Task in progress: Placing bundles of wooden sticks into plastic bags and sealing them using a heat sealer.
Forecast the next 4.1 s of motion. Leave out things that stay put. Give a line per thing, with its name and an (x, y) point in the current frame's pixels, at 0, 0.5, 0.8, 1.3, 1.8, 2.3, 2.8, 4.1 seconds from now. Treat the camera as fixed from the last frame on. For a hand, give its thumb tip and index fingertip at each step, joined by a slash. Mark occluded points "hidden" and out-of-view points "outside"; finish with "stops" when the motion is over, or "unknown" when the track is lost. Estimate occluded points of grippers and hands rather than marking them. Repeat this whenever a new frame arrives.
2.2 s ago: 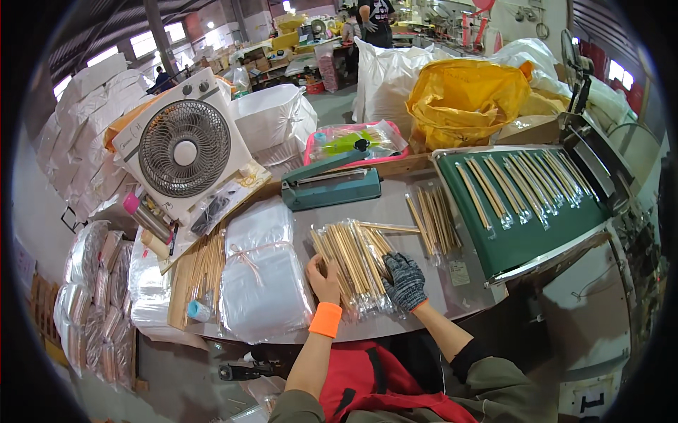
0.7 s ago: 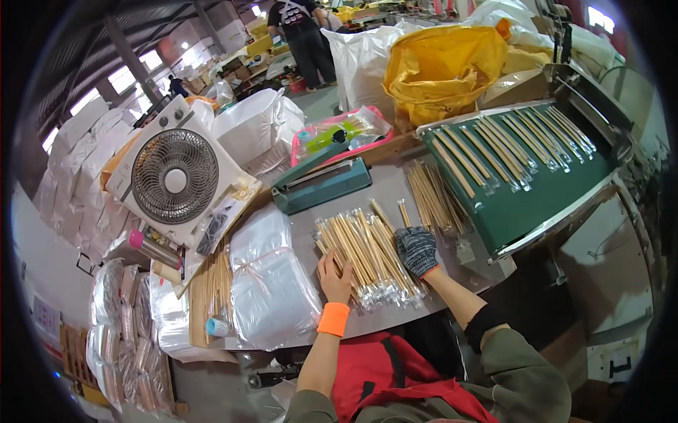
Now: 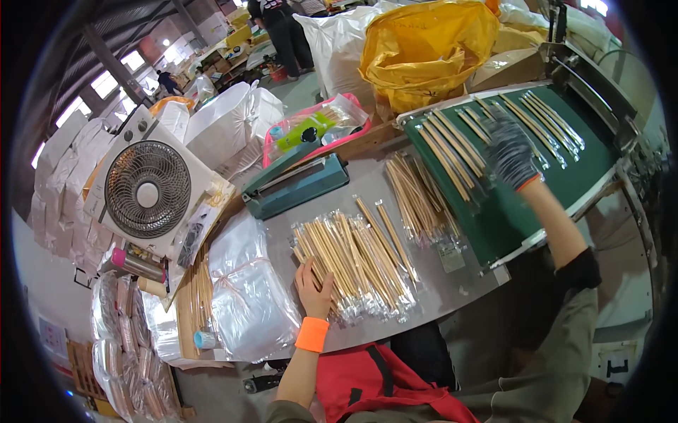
bundle of wrapped wooden sticks: (352, 264) (352, 269) (357, 263) (359, 258) (355, 287) (371, 376) (372, 385) (374, 370)
left hand: (330, 275)/(311, 261) (330, 281)/(312, 265) (330, 279)/(311, 263) (346, 267)/(322, 252) (347, 276)/(328, 255) (372, 383)/(348, 349) (352, 361)/(340, 343) (345, 382)/(332, 372)
right hand: (488, 142)/(486, 121) (577, 132)/(590, 131) (528, 123)/(529, 114) (388, 179)/(399, 159) (338, 269)/(350, 249) (367, 356)/(371, 317) (351, 349)/(341, 340) (398, 402)/(406, 364)

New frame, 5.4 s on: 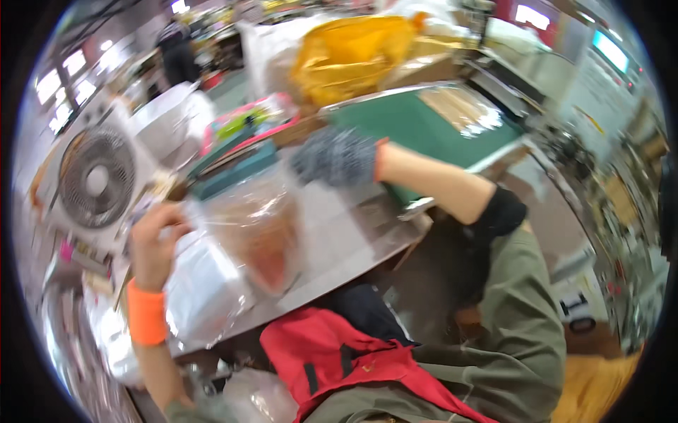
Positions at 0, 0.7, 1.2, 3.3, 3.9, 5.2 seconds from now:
bundle of wrapped wooden sticks: (260, 231) (262, 239) (258, 207) outside hidden hidden
small clear plastic bag: (254, 222) (257, 229) (257, 204) outside hidden hidden
teal heat sealer: (231, 167) (211, 179) (240, 164) (228, 172) stops
large translucent plastic sack: (254, 397) (254, 397) hidden outside outside hidden
left hand: (178, 227)/(176, 225) (246, 221)/(246, 219) (227, 194)/(229, 195) outside outside (325, 174)/(306, 168)
right hand: (299, 165)/(283, 153) (234, 151)/(231, 144) (255, 139)/(249, 132) (251, 396)/(233, 390) (269, 403)/(264, 407) (339, 196)/(345, 171)

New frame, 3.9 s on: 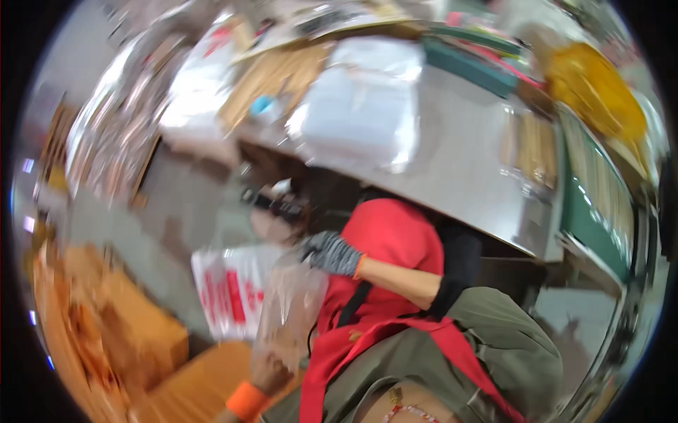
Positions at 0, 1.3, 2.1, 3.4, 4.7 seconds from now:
bundle of wrapped wooden sticks: (532, 150) (524, 148) (502, 158) (455, 138) hidden
large translucent plastic sack: (288, 309) hidden hidden (296, 249) (296, 249)
left hand: (291, 377)/(292, 370) (529, 144)/(517, 124) (483, 157)/(478, 132) unknown
right hand: (311, 260)/(302, 259) (528, 170)/(545, 161) (545, 182)/(551, 176) (470, 166)/(475, 150) (504, 166)/(516, 156)

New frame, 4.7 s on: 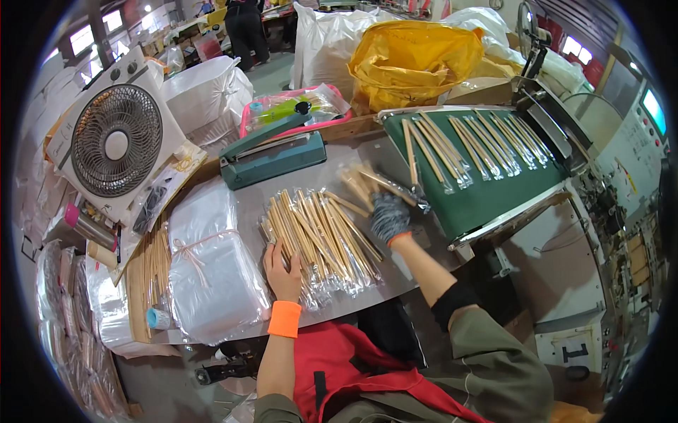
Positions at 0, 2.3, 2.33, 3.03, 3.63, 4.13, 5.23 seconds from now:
bundle of wrapped wooden sticks: hidden (315, 242) (315, 242) (324, 242) (329, 242) hidden (319, 267)
right hand: (372, 216)/(377, 196) (346, 242)/(353, 220) (346, 242)/(353, 220) (366, 199)/(370, 180) (426, 159)/(426, 136) (499, 138)/(503, 138) (315, 248)/(319, 236)

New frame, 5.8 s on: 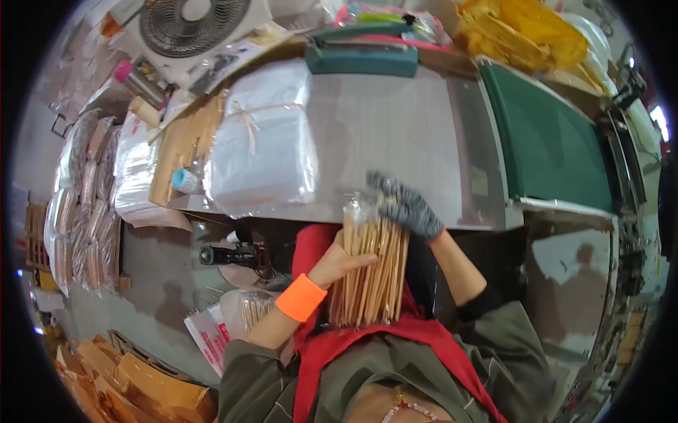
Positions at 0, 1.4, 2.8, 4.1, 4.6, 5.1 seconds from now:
bundle of wrapped wooden sticks: (370, 264) (362, 270) (362, 148) (364, 152) (374, 110) (365, 109)
small clear plastic bag: hidden (299, 164) (361, 161) (365, 139) (374, 106) (365, 106)
large translucent plastic sack: (252, 312) (252, 312) (252, 312) (252, 312) (257, 322) (261, 329)
left hand: (374, 262)/(362, 225) (323, 208)/(327, 212) (311, 150)/(317, 140) (361, 117)/(359, 110) (355, 74)/(354, 78) (267, 336)/(260, 324)
right hand: (384, 213)/(382, 176) (333, 213)/(327, 204) (411, 152)/(409, 141) (392, 27)/(395, 16) (406, 40)/(404, 30) (396, 56)/(404, 38)

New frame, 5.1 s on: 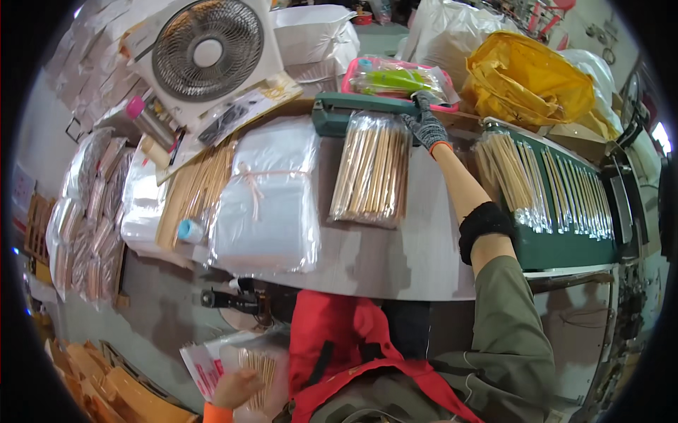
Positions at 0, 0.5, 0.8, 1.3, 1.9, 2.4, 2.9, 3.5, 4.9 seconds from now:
bundle of wrapped wooden sticks: (372, 172) (332, 263) (218, 371) (257, 383) hidden hidden hidden hidden hidden
small clear plastic bag: (372, 169) (332, 259) (216, 367) (255, 382) hidden hidden hidden hidden hidden
large translucent plastic sack: (257, 375) (266, 366) (301, 378) (271, 384) (219, 388) (243, 413) (230, 399) (251, 414) (252, 400)
black and yellow handheld bag stitcher: (235, 301) (235, 301) (235, 301) (235, 301) (235, 301) (235, 301) (226, 288) (164, 368) (178, 385)
left hand: (263, 382)/(257, 370) (302, 400)/(298, 380) (296, 419)/(289, 400) (275, 422)/(274, 421) outside (208, 371)/(199, 368) (193, 358)/(186, 355) (205, 373)/(197, 370) (235, 400)/(228, 400)
right hand: (405, 118)/(414, 99) (348, 250)/(349, 226) (235, 361)/(221, 341) (243, 368)/(229, 361) (176, 331)/(178, 338) (199, 355)/(197, 356) (217, 290)/(210, 292) (172, 375)/(167, 370) (184, 389)/(181, 388)

